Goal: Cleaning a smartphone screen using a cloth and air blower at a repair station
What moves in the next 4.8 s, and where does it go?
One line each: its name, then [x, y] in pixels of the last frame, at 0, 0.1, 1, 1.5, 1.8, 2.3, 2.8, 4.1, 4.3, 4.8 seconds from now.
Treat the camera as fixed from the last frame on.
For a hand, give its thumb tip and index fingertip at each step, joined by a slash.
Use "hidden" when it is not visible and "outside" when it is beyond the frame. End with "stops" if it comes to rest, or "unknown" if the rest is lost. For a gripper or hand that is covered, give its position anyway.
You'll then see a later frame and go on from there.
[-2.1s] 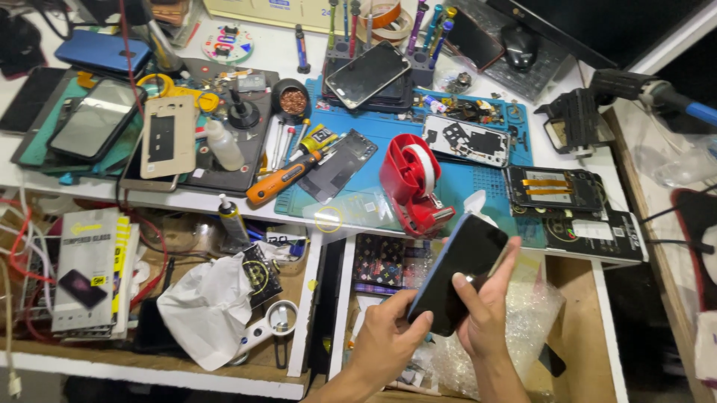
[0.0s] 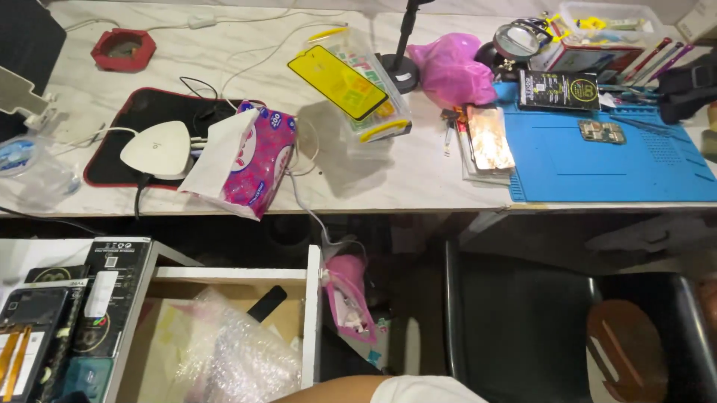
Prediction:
blue smartphone with black screen: hidden hidden outside [207, 319] [147, 374] [135, 399] outside outside outside outside

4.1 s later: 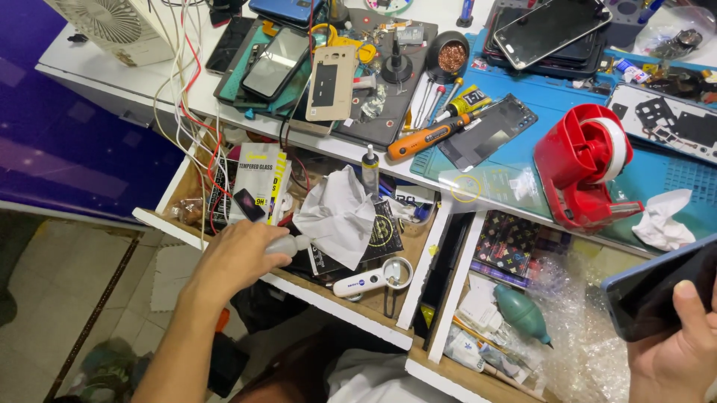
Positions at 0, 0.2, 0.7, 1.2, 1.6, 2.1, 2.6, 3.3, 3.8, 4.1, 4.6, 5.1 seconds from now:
blue smartphone with black screen: [670, 289] [672, 288] [670, 289] [679, 284] [686, 282] [691, 282] [676, 280] [664, 280] [657, 282] [661, 283] [649, 284] [644, 284]
white cleaning cloth: [337, 216] [337, 216] [337, 216] [337, 216] [337, 216] [337, 216] [339, 215] [347, 246] [452, 305] [468, 309] [519, 301] [501, 298]
small translucent squeeze bottle: [282, 247] [283, 250] [272, 258] [274, 248] [395, 95] stops
left hand: [287, 265]/[288, 231] [286, 267]/[288, 237] [279, 274]/[281, 249] [280, 262]/[286, 235] [408, 115]/[393, 86] [370, 101]/[355, 79] [339, 242]/[340, 235] [357, 227]/[350, 224] [464, 273]/[450, 265] [492, 266]/[477, 266] [531, 275]/[533, 268] [517, 253]/[498, 256]
right hand: [681, 286]/[716, 250] [682, 286]/[714, 250] [683, 287]/outside [677, 286]/outside [680, 284]/outside [685, 284]/outside [673, 283]/outside [657, 285]/[705, 255] [657, 284]/[698, 254] [660, 287]/[701, 255] [642, 290]/[681, 256] [637, 289]/[674, 254]

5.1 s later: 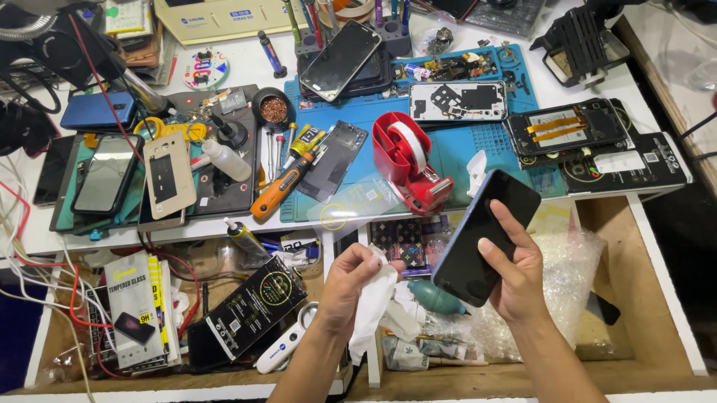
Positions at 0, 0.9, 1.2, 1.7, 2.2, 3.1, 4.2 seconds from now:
blue smartphone with black screen: [486, 237] [483, 242] [481, 245] [474, 255] [468, 269] [477, 260] [484, 264]
white cleaning cloth: [378, 308] [410, 325] [410, 326] [421, 318] [434, 266] [440, 298] [450, 327]
left hand: [381, 260]/[370, 268] [427, 288]/[423, 257] [428, 282]/[423, 280] [438, 267]/[420, 273] [439, 227]/[425, 237] [444, 252]/[429, 263] [456, 268]/[440, 280]
right hand: [481, 244]/[495, 204] [471, 253]/[483, 214] [468, 257]/[480, 219] [458, 268]/[470, 227] [453, 271]/[460, 236] [464, 274]/[472, 239] [478, 276]/[485, 240]

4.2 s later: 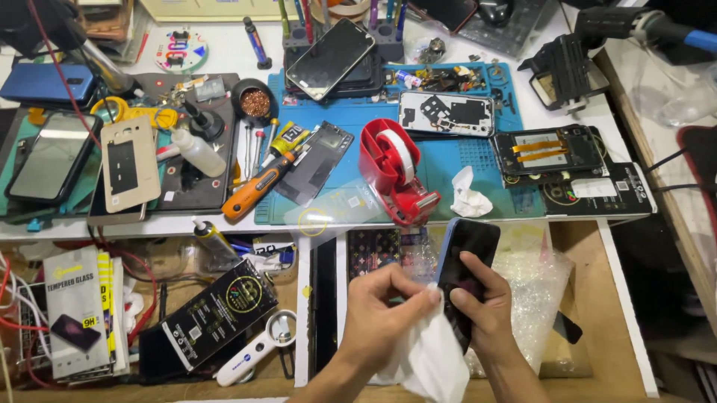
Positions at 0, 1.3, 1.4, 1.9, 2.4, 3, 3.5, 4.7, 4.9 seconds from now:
white cleaning cloth: [431, 353] [456, 365] [456, 364] [442, 360] [467, 365] [452, 351] [438, 331] [429, 324] [424, 321]
left hand: [440, 289]/[423, 300] [459, 327]/[440, 333] [457, 327]/[441, 322] [444, 315]/[434, 323] [465, 325]/[448, 332] [451, 299]/[443, 308] [428, 272]/[422, 285] [424, 259]/[412, 273] [425, 254]/[413, 269]
right hand: [456, 294]/[465, 258] [473, 299]/[477, 258] [472, 298]/[476, 258] [466, 294]/[474, 256] [475, 295]/[473, 255] [463, 278]/[463, 243] [444, 295]/[461, 260] [438, 299]/[448, 271] [434, 300]/[446, 268]

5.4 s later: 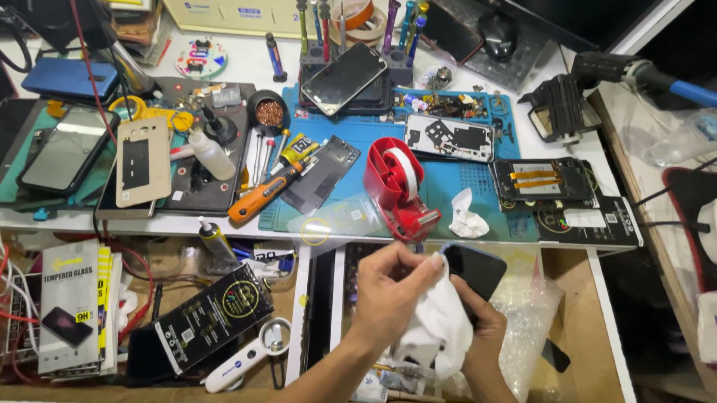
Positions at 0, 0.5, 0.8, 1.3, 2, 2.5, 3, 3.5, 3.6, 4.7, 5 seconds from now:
blue smartphone with black screen: [466, 289] [476, 306] [469, 318] [467, 314] [468, 310] [455, 299] [458, 300] [458, 285] [468, 279] [482, 278] [483, 288]
white cleaning cloth: [436, 319] [419, 309] [409, 303] [392, 292] [397, 296] [393, 262] [400, 368] [440, 314] [447, 307] [442, 354] [361, 366]
left hand: [440, 262]/[428, 277] [418, 352]/[397, 365] [428, 332]/[417, 344] [430, 344]/[466, 310] [433, 335]/[462, 302] [398, 275]/[392, 271] [425, 355]/[419, 349] [437, 260]/[431, 264] [444, 242]/[438, 246] [436, 297]/[421, 312] [367, 349]/[359, 352]
right hand: [442, 305]/[459, 274] [487, 301]/[497, 264] [481, 312]/[486, 274] [480, 307]/[483, 270] [480, 301]/[480, 265] [456, 298]/[469, 263] [450, 303]/[468, 271] [425, 319]/[443, 284] [427, 317]/[446, 280] [467, 291]/[488, 262] [493, 288]/[513, 256]

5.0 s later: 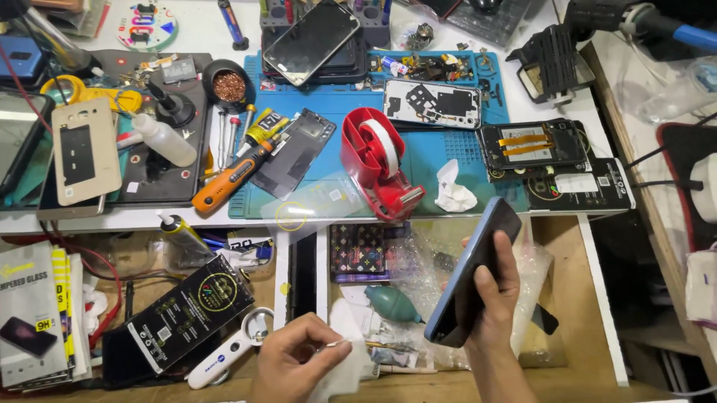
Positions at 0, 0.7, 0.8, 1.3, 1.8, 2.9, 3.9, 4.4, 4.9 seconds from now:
blue smartphone with black screen: [472, 272] [470, 276] [470, 274] [470, 276] [466, 278] [468, 272] [460, 296] [442, 313] [396, 348]
white cleaning cloth: [345, 364] [388, 373] [389, 379] [398, 379] [395, 371] [389, 350] [291, 316] [297, 305] [302, 339]
left hand: [350, 345]/[342, 348] [395, 371]/[385, 368] [397, 369]/[386, 366] [415, 350]/[411, 335] [407, 326]/[407, 320] [401, 311]/[392, 316] [276, 258]/[271, 256] [305, 252]/[316, 247] [381, 305]/[359, 306]
right hand: [481, 272]/[502, 237] [479, 277]/[497, 241] [479, 277]/[498, 241] [474, 280]/[495, 246] [457, 286]/[482, 254] [456, 277]/[482, 247] [470, 285]/[467, 247] [452, 305]/[445, 264] [398, 358]/[382, 329]

